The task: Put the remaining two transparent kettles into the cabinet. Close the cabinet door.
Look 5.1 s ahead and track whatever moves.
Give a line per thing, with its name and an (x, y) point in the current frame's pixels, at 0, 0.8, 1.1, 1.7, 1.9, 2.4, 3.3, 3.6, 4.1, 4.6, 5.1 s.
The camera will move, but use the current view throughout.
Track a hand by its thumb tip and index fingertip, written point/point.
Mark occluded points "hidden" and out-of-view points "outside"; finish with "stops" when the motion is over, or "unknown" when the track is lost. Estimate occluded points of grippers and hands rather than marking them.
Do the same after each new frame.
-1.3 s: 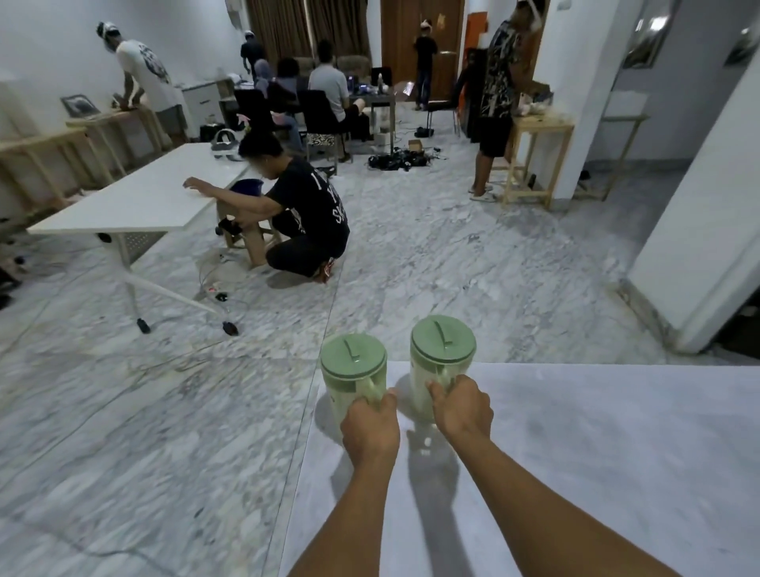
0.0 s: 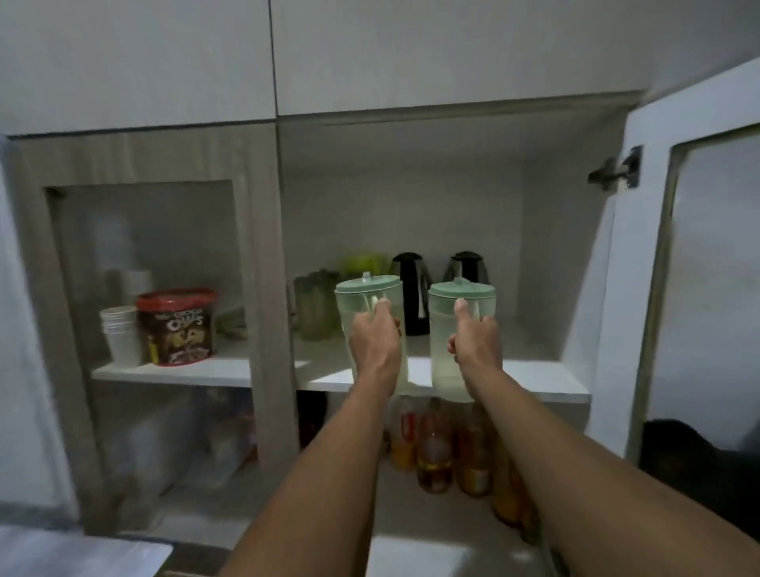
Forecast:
translucent kettle with green lid: (372, 333) (386, 306) stops
translucent kettle with green lid: (461, 339) (443, 306) stops
wood-framed glass cabinet door: (695, 345) (695, 345) (695, 345) (695, 345) (695, 345) (695, 345) (695, 345) outside outside (656, 360) (514, 373)
left hand: (381, 300)/(398, 319) (395, 290)/(392, 304) (396, 284)/(395, 300) (401, 294)/(371, 304) (397, 300)/(364, 305) (434, 322)/(417, 317) outside unknown
right hand: (463, 298)/(465, 316) (440, 286)/(443, 295) (442, 280)/(442, 285) (438, 277)/(453, 287) (447, 289)/(471, 302) (461, 316)/(476, 328) unknown

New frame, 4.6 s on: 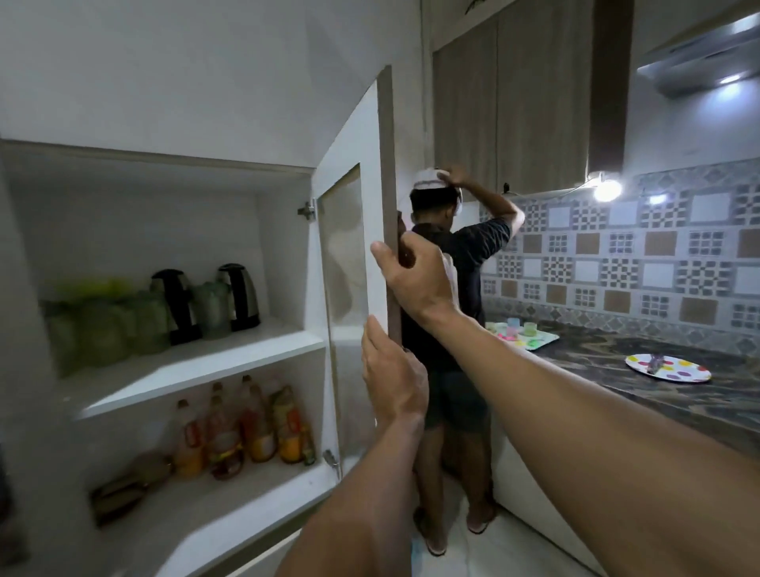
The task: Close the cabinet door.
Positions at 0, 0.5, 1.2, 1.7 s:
wood-framed glass cabinet door: (349, 309) (274, 343) (239, 332) (241, 321)
left hand: (401, 343)/(371, 313) (135, 375)/(127, 365) (70, 343)/(54, 335) (74, 329)/outside
right hand: (377, 237)/(400, 269) (77, 287)/(100, 247) (27, 280)/(70, 244) (56, 279)/(76, 250)

